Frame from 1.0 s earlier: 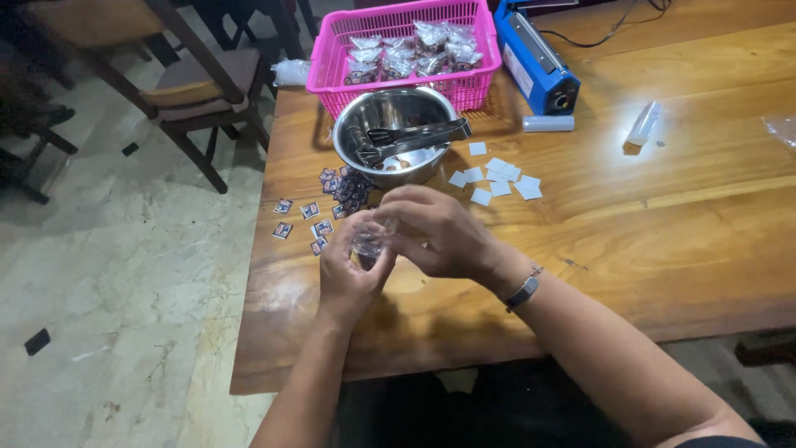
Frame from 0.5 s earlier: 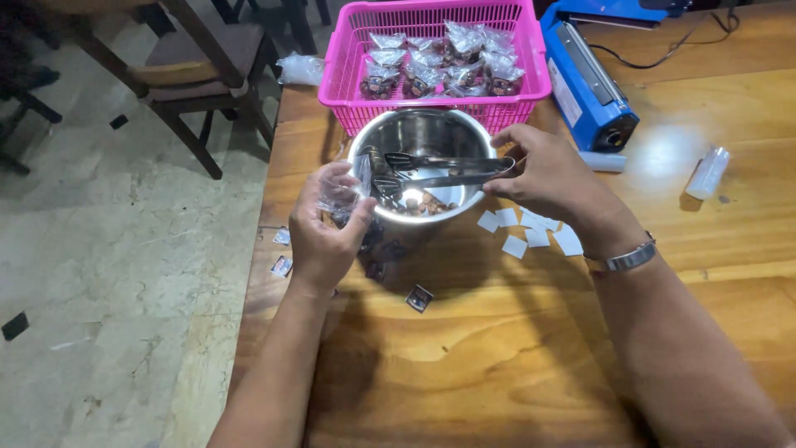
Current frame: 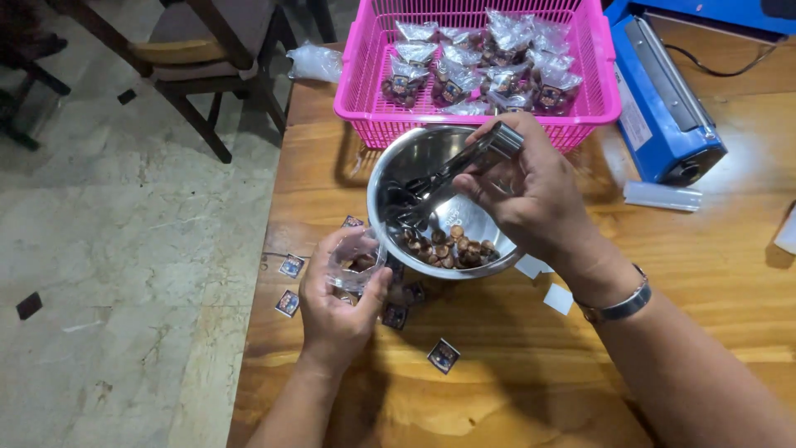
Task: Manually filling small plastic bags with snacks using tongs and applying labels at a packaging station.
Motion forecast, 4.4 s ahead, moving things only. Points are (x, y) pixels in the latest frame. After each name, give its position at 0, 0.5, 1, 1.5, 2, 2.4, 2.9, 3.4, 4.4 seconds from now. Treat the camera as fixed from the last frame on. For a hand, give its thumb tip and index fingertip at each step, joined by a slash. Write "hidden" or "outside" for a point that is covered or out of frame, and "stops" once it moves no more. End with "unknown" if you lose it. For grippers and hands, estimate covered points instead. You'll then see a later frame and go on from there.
small clear plastic bag: (356, 261) (373, 270) (373, 272) (370, 278) (364, 273) (368, 273) (371, 272) (368, 281) (361, 272)
metal tongs: (450, 174) (458, 181) (551, 121) (505, 174) (508, 160) (474, 189) (534, 135) (487, 171) (454, 177)
left hand: (387, 270)/(360, 229) (400, 279)/(374, 240) (399, 281)/(373, 243) (397, 283)/(368, 242) (392, 282)/(363, 242) (394, 282)/(365, 242) (393, 283)/(364, 243) (396, 288)/(365, 247) (386, 282)/(357, 246)
right hand: (455, 176)/(471, 133) (460, 179)/(487, 143) (617, 81)/(653, 42) (590, 146)/(608, 78) (528, 120)/(556, 99) (485, 157)/(507, 131) (595, 81)/(610, 95) (544, 145)/(572, 76) (471, 155)/(498, 122)

